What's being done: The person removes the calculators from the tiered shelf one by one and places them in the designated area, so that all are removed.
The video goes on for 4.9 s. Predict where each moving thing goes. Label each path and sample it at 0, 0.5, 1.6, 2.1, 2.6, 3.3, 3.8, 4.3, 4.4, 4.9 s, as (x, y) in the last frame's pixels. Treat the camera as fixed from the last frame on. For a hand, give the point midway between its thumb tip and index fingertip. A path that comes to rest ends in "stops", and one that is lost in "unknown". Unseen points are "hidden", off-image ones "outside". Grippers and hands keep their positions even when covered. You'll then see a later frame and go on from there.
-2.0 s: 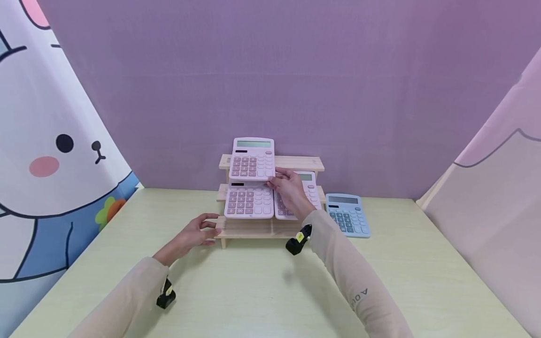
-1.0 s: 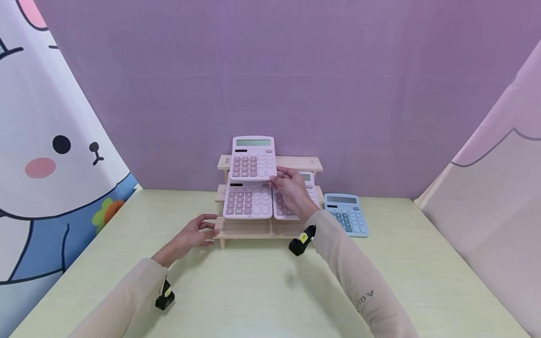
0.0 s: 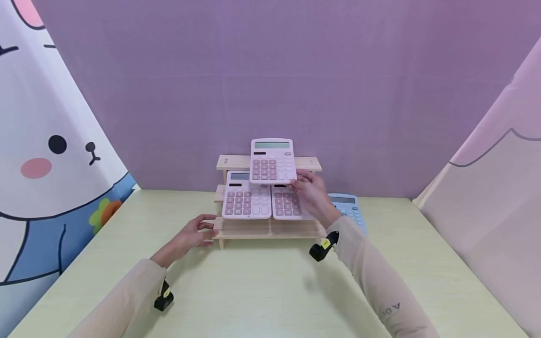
pink calculator: (272, 161) (285, 162) (311, 166) (326, 167) (341, 171) (355, 181) (364, 192) (371, 201) (373, 202) (380, 208)
right hand: (291, 176) (303, 176) (332, 182) (347, 185) (361, 188) (376, 199) (384, 210) (393, 219) (395, 221) (402, 225)

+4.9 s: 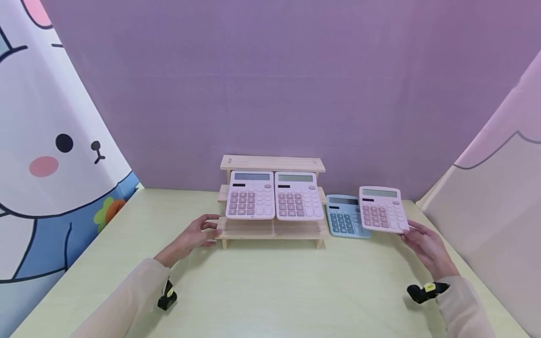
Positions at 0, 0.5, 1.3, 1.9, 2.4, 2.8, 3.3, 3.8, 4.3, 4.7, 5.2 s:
pink calculator: (383, 209) (388, 212) (389, 216) stops

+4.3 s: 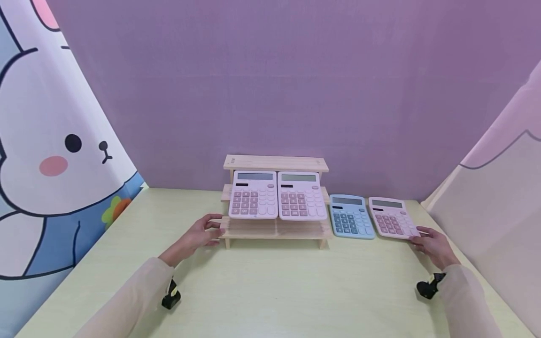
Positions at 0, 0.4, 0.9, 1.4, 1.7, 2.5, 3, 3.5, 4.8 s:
right hand: (412, 235) (412, 235) (412, 234) (412, 236) (412, 236) (413, 233) (402, 230) (391, 230) (355, 235)

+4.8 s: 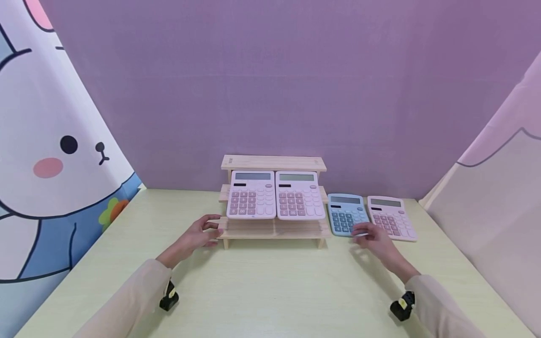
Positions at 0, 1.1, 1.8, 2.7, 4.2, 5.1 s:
right hand: (354, 234) (325, 226) (320, 216) (320, 213) (321, 214) (327, 215)

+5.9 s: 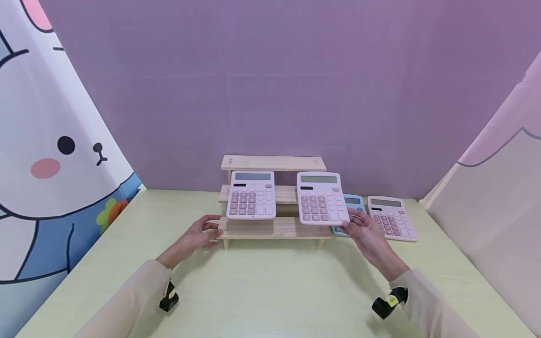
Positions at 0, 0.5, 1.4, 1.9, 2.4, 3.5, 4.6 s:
pink calculator: (322, 198) (332, 199) (354, 205) (364, 211) (364, 221) (361, 242) (361, 249)
right hand: (343, 217) (354, 219) (376, 226) (387, 233) (387, 243) (386, 261) (386, 268)

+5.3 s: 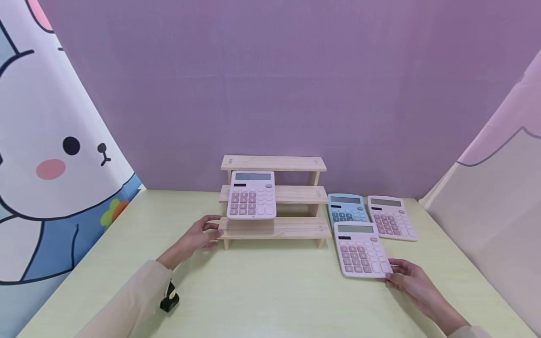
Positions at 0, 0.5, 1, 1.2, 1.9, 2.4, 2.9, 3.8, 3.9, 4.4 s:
right hand: (387, 270) (387, 270) (387, 272) (387, 272) (386, 272) (387, 271) (387, 261) (352, 245) (348, 244) (329, 240)

